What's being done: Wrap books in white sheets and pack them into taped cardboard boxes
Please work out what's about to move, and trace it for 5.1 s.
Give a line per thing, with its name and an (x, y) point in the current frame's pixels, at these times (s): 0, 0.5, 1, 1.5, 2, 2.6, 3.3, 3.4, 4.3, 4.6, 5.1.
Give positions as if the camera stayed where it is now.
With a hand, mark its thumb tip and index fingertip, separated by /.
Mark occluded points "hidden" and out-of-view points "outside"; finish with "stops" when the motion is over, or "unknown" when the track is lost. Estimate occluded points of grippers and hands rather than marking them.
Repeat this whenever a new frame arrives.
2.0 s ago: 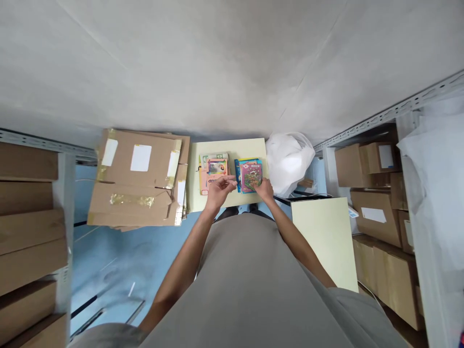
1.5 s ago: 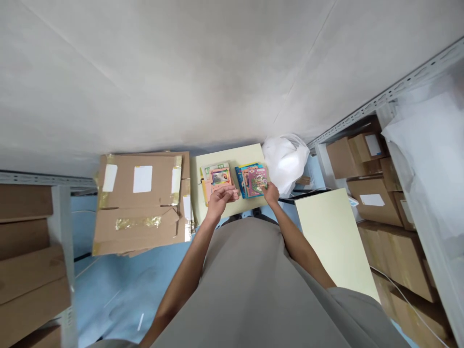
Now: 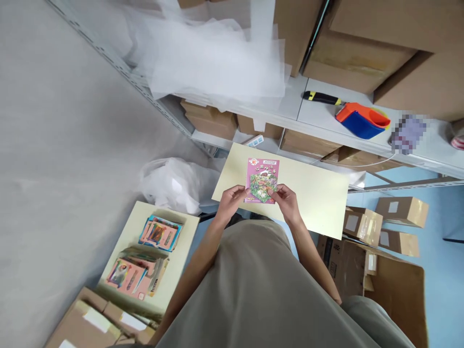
pink illustrated book: (262, 181) (272, 175) (273, 174) (273, 176) (273, 169) (273, 177) (268, 182) (267, 185) (266, 178) (266, 182) (262, 177)
left hand: (251, 190)/(249, 193) (265, 186)/(263, 183) (266, 186)/(264, 178) (261, 183)/(261, 183) (269, 183)/(270, 177) (257, 178)/(254, 171) (253, 184)/(249, 182) (251, 185)/(247, 184) (248, 182)/(249, 178) (251, 179)/(249, 182) (243, 174)/(247, 187)
right hand: (268, 191)/(275, 195) (273, 182)/(270, 174) (275, 178)/(271, 179) (281, 179)/(274, 176) (267, 182)/(266, 173) (282, 182)/(274, 179) (278, 184)/(274, 177) (279, 184)/(274, 177) (283, 180)/(277, 178) (280, 181)/(278, 185) (282, 175)/(272, 185)

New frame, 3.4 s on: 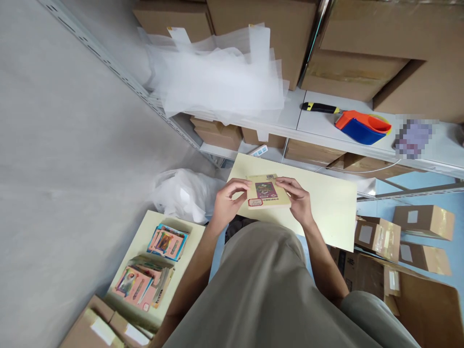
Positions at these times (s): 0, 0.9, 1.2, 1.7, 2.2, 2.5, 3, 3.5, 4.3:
pink illustrated book: (266, 191) (266, 186) (267, 190) (262, 190) (254, 192) (248, 179) (247, 171) stops
left hand: (251, 192)/(248, 191) (249, 189)/(250, 185) (252, 186)/(251, 189) (245, 181)/(249, 194) (243, 188)/(244, 185) (233, 181)/(239, 174) (231, 168)/(235, 166) (225, 110)/(228, 102) (213, 96)/(217, 99)
right hand: (279, 191)/(274, 184) (283, 186)/(278, 185) (280, 187)/(279, 192) (283, 181)/(274, 192) (255, 194)/(259, 188) (250, 183)/(249, 177) (251, 171)/(250, 169) (234, 111)/(236, 113) (234, 109)/(257, 94)

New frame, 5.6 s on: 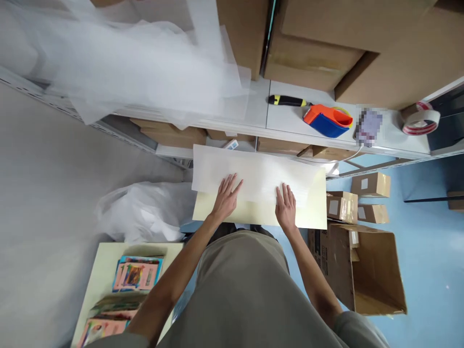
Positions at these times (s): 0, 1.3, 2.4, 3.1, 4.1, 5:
pink illustrated book: (219, 173) (219, 173) (220, 172) (223, 177) (290, 198) (288, 197)
white wrapping sheet: (250, 176) (264, 199) stops
left hand: (233, 196)/(244, 180) (247, 209)/(244, 201) (217, 181)/(210, 175) (218, 183)/(215, 189) (282, 202)/(283, 203) (283, 202)/(281, 201)
right hand: (280, 201)/(275, 186) (287, 212)/(290, 200) (226, 194)/(228, 180) (252, 204)/(259, 191) (297, 199)/(294, 201) (303, 207)/(304, 211)

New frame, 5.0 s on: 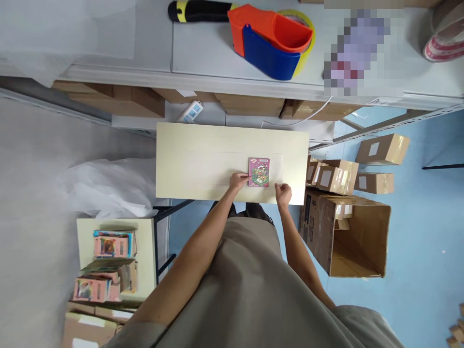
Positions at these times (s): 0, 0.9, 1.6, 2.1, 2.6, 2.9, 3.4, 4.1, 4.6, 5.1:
pink illustrated book: (259, 172) (257, 169) (257, 171) (252, 169) (249, 171) (239, 174) (235, 174) (236, 170) stops
white wrapping sheet: (236, 170) (232, 169) (233, 168) (227, 164) (224, 168) (220, 168) (219, 168) (223, 167) stops
left hand: (252, 178)/(251, 177) (255, 179)/(248, 175) (260, 177)/(256, 178) (260, 179)/(257, 180) (250, 184)/(251, 181) (239, 188)/(242, 184) (226, 181)/(230, 186) (217, 182)/(220, 169) (206, 178)/(214, 174) (198, 188)/(208, 179)
right hand: (276, 183)/(277, 187) (266, 171)/(265, 170) (265, 161)/(267, 160) (262, 167)/(252, 166) (255, 165)/(248, 161) (244, 165)/(240, 159) (238, 163)/(238, 156) (237, 166)/(250, 157) (228, 178)/(247, 172) (231, 179)/(255, 172)

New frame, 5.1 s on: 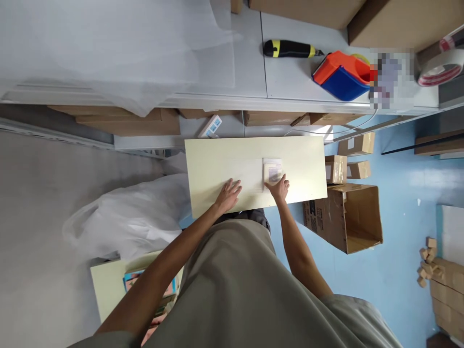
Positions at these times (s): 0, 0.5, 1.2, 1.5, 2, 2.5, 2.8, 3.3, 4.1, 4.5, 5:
pink illustrated book: (273, 174) (270, 175) (251, 172) (251, 174) (248, 174) (230, 174) (229, 174) (229, 176) (203, 178) (201, 163) (208, 166)
white wrapping sheet: (252, 176) (251, 176) (242, 174) (243, 174) (242, 176) (230, 175) (229, 175) (230, 178) (203, 178) (201, 163) (208, 166)
left hand: (236, 198)/(242, 188) (235, 198)/(241, 190) (230, 198)/(237, 192) (232, 194)/(237, 187) (226, 194)/(233, 187) (221, 199)/(226, 190) (219, 203)/(225, 193) (225, 185)/(222, 179) (202, 185)/(202, 183) (196, 169)/(195, 166) (188, 196)/(190, 199)
right hand: (265, 183)/(285, 174) (271, 180)/(277, 175) (245, 182)/(247, 177) (251, 181)/(258, 176) (254, 184)/(258, 181) (222, 187)/(226, 181) (221, 187)/(224, 180) (238, 181)/(239, 179) (215, 178)/(217, 177) unknown

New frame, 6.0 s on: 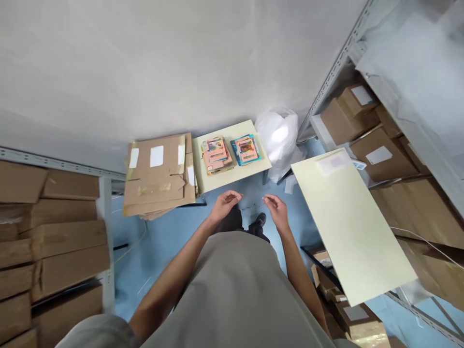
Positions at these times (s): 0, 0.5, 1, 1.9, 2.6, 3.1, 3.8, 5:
flattened cardboard box: (155, 171) (155, 171) (152, 172) (157, 162) (356, 245) (404, 275) (439, 243) outside
left hand: (241, 196)/(240, 198) (174, 206)/(172, 191) (163, 202)/(167, 186) (130, 206)/(135, 196) (289, 237)/(313, 229) (370, 270)/(390, 250) (420, 230)/(439, 220) outside
right hand: (265, 198)/(263, 196) (211, 204)/(215, 202) (166, 209)/(175, 207) (192, 193)/(195, 185) (364, 261)/(362, 255) (400, 284)/(390, 280) (420, 252)/(411, 254) outside/(452, 309)

